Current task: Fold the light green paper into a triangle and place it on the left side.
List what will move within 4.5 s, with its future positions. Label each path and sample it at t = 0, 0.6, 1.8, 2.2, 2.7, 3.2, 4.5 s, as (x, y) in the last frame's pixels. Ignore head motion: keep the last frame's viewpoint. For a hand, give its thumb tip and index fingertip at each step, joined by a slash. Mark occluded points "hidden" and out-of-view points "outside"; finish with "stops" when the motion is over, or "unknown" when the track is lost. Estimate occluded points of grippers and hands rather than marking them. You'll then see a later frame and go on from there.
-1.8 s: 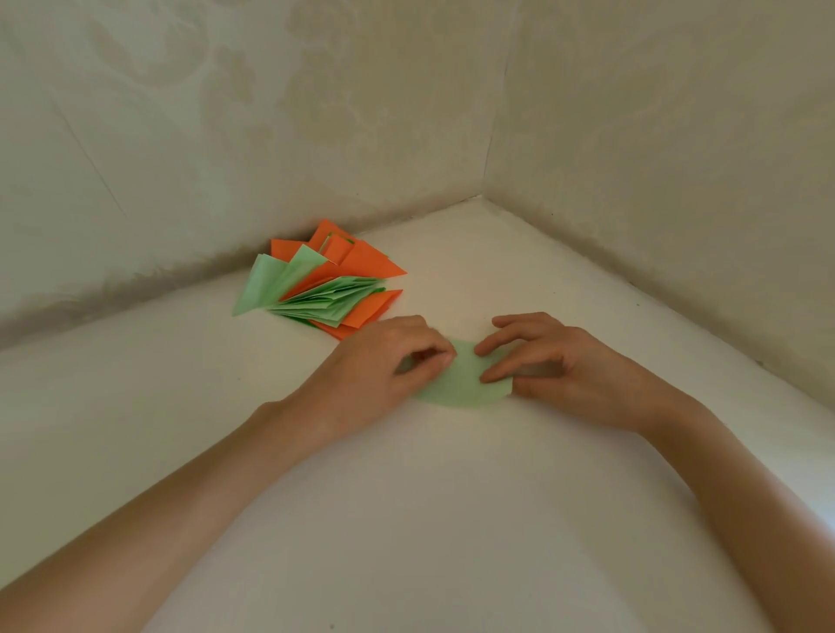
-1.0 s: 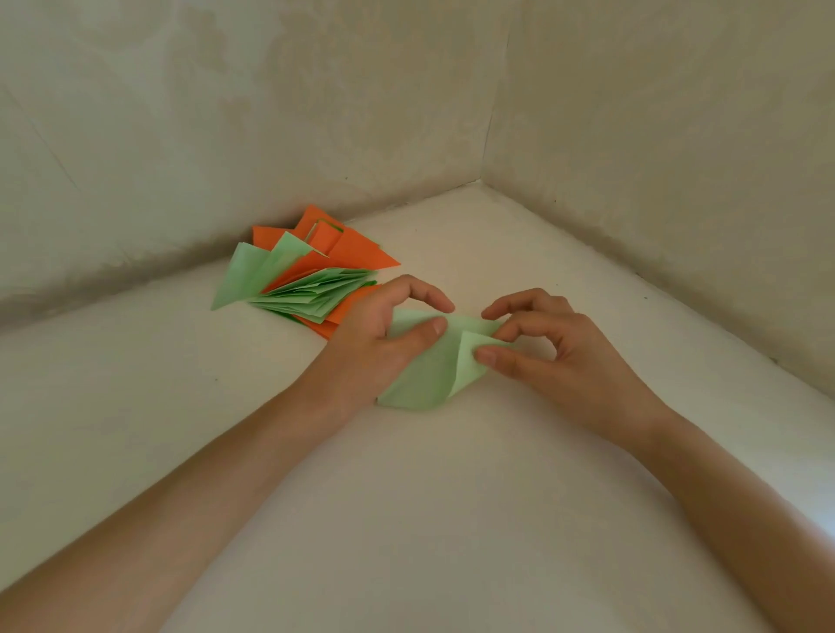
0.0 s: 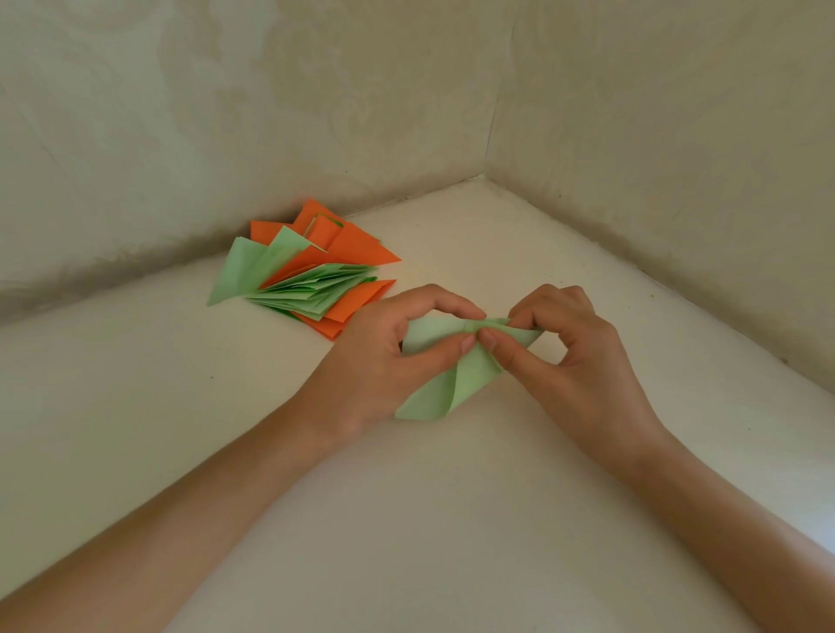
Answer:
light green paper sheet: (457, 364) (450, 348) (447, 345) (446, 347) (485, 355) (436, 339) (440, 352)
left hand: (478, 335)/(494, 314) (463, 318)/(483, 311) (454, 318)/(474, 307) (457, 322)/(470, 310) (475, 348)/(471, 348) (482, 398)/(477, 375) (410, 402)/(410, 380)
right hand: (486, 333)/(500, 355) (515, 318)/(499, 294) (522, 312)/(518, 325) (513, 310)/(530, 336) (508, 335)/(516, 357) (501, 338)/(510, 354) (503, 343)/(513, 355)

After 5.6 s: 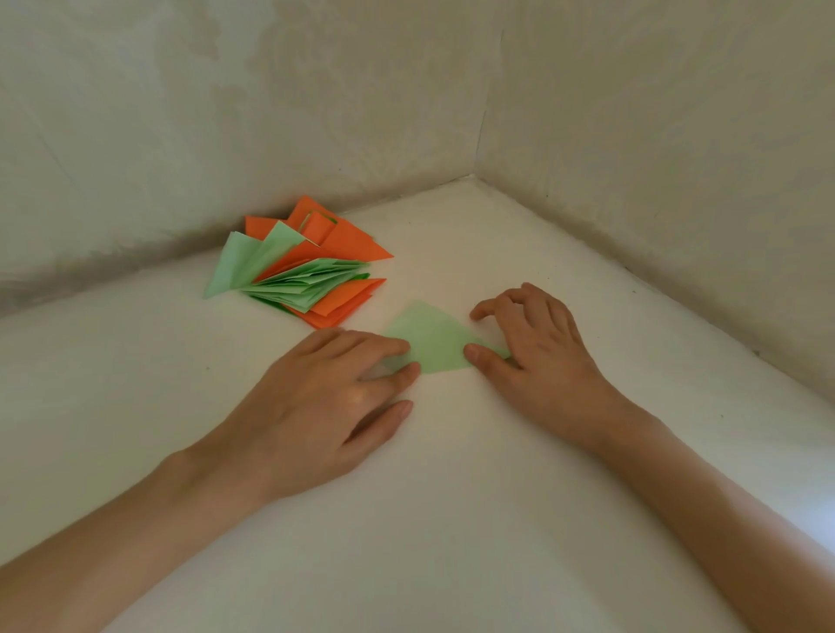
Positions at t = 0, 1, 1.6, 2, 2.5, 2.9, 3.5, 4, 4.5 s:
light green paper sheet: (433, 339) (437, 344) (414, 326) (406, 323) (418, 345) (418, 346) (422, 348) (422, 341) (428, 328)
left hand: (405, 397)/(406, 373) (390, 383)/(404, 380) (396, 354)/(407, 320) (387, 337)/(396, 307) (396, 351)/(403, 328) (398, 354)/(396, 347) (415, 376)/(427, 336) (399, 349)/(422, 345) (427, 386)/(434, 359)
right hand: (467, 337)/(468, 301) (464, 347)/(467, 331) (441, 341)/(450, 314) (421, 388)/(418, 363) (429, 363)/(426, 367) (434, 358)/(424, 364) (441, 358)/(430, 367) (443, 349)/(438, 370) (451, 336)/(444, 355)

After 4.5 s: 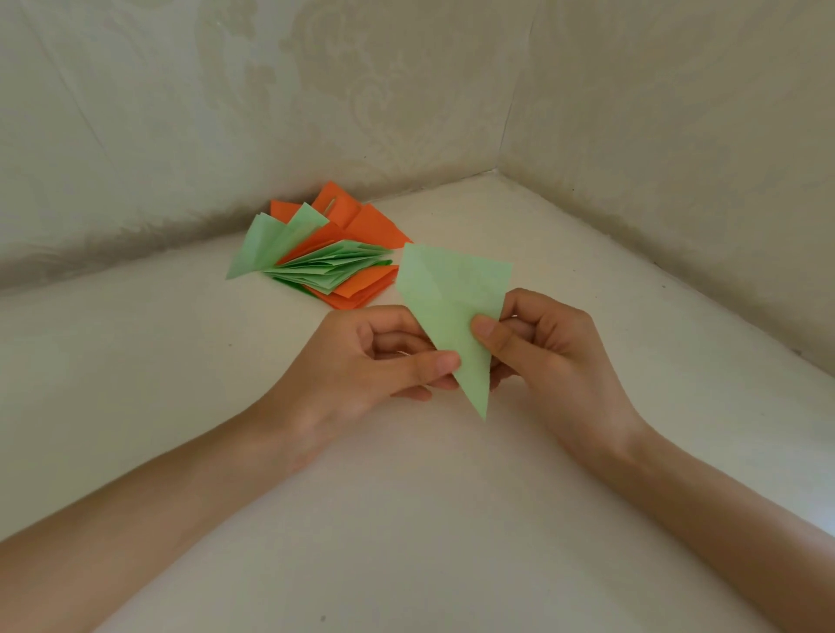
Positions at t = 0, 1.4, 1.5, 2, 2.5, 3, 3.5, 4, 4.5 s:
light green paper sheet: (455, 308) (431, 395) (424, 393) (427, 398) (430, 400) (427, 404) stops
left hand: (455, 365)/(460, 340) (422, 332)/(438, 351) (418, 332)/(427, 349) (428, 341)/(417, 352) (409, 394)/(420, 375) (406, 397)/(413, 373) stops
right hand: (478, 319)/(470, 338) (462, 340)/(461, 330) (465, 338)/(459, 339) (459, 348)/(461, 352) (461, 352)/(460, 357) (454, 349)/(440, 353) (453, 353)/(434, 359) (449, 356)/(433, 361) (446, 360)/(431, 365)

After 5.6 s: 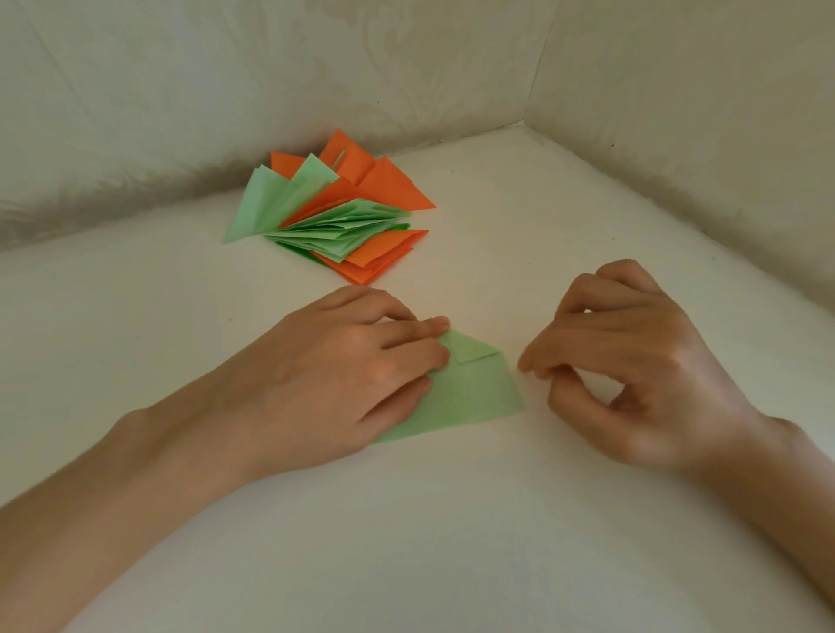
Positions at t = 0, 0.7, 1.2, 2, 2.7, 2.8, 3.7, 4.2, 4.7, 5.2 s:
light green paper sheet: (459, 389) (470, 401) (487, 396) (487, 389) (486, 403) (482, 404) (494, 385) (507, 381) (512, 403) (493, 364)
left hand: (425, 373)/(430, 354) (469, 368)/(438, 357) (458, 357)/(455, 344) (430, 352)/(434, 348) (410, 362)/(410, 369) (402, 364)/(406, 373) (463, 347)/(472, 345) (463, 336)/(481, 328) (472, 341)/(477, 355) (452, 308)/(463, 322)
right hand: (553, 344)/(534, 365) (465, 354)/(471, 336) (462, 360)/(454, 320) (486, 351)/(480, 345) (515, 360)/(472, 365) (525, 367)/(471, 369) (478, 347)/(476, 358) (485, 337)/(480, 345) (479, 344)/(474, 353) (491, 323)/(452, 320)

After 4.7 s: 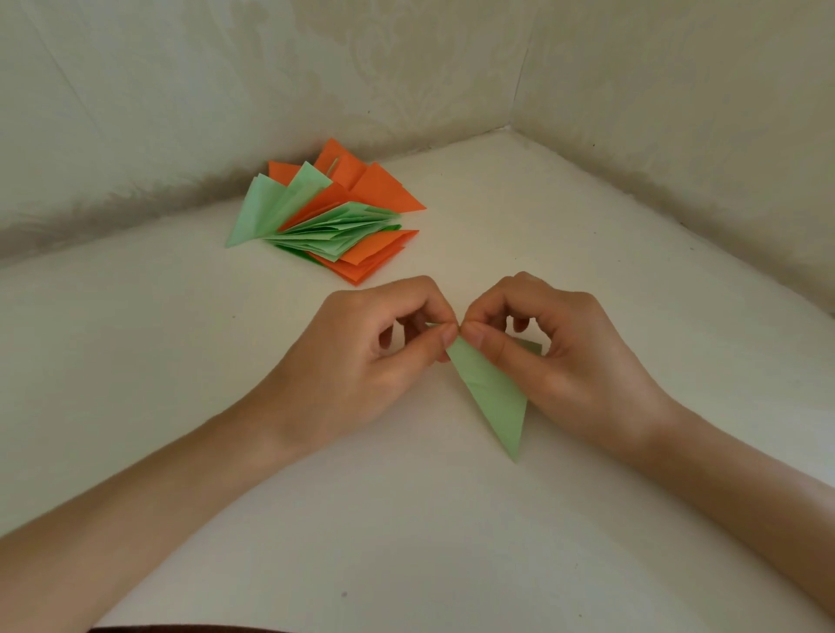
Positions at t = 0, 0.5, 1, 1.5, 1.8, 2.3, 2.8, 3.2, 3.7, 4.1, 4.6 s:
light green paper sheet: (496, 384) (478, 348) (467, 332) (470, 329) (474, 324) (468, 342) (462, 343) (476, 338) (484, 345) (487, 352) (452, 330)
left hand: (457, 328)/(462, 341) (438, 298)/(449, 311) (420, 280)/(435, 286) (454, 325)/(442, 279) (448, 333)/(451, 274) (440, 307)/(429, 277) (417, 293)/(441, 291) (403, 293)/(440, 307) (443, 314)/(445, 307) (457, 315)/(435, 325) (422, 323)/(398, 345)
right hand: (464, 331)/(461, 340) (475, 312)/(439, 309) (478, 303)/(447, 273) (490, 279)/(475, 295) (502, 273)/(485, 289) (496, 283)/(476, 294) (491, 312)/(471, 304) (539, 326)/(460, 319) (470, 308)/(467, 321) (464, 313)/(471, 328) (450, 339)/(458, 318)

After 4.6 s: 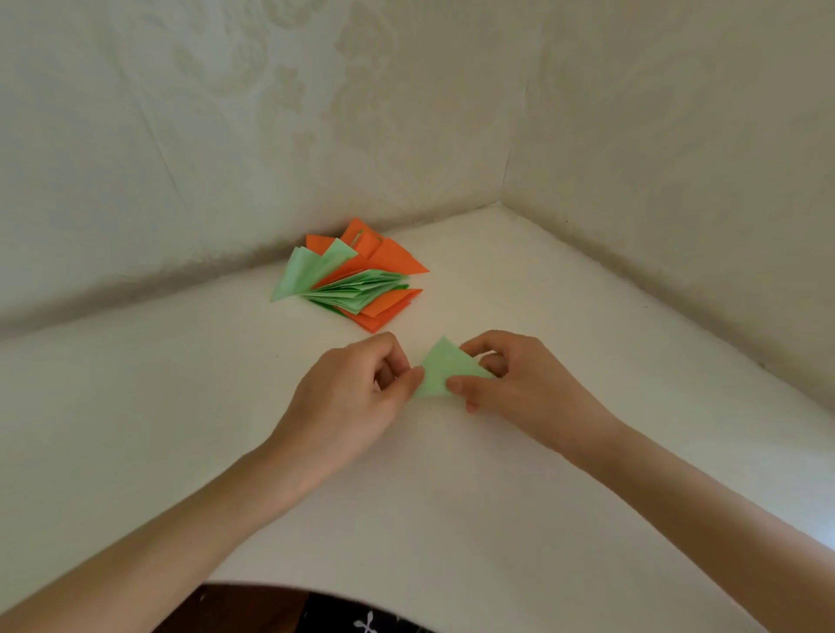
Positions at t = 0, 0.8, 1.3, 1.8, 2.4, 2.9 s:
light green paper sheet: (445, 369) (443, 392) (439, 390) (434, 384) (426, 391) (376, 322)
left hand: (422, 364)/(403, 380) (379, 433)/(415, 417) (371, 438)/(394, 416) (380, 448)/(403, 421) (421, 407)/(404, 366) (337, 341)/(346, 319)
right hand: (444, 376)/(450, 361) (546, 420)/(472, 401) (517, 432)/(459, 403) (496, 389)/(426, 375) (429, 400)/(428, 366) (387, 324)/(386, 296)

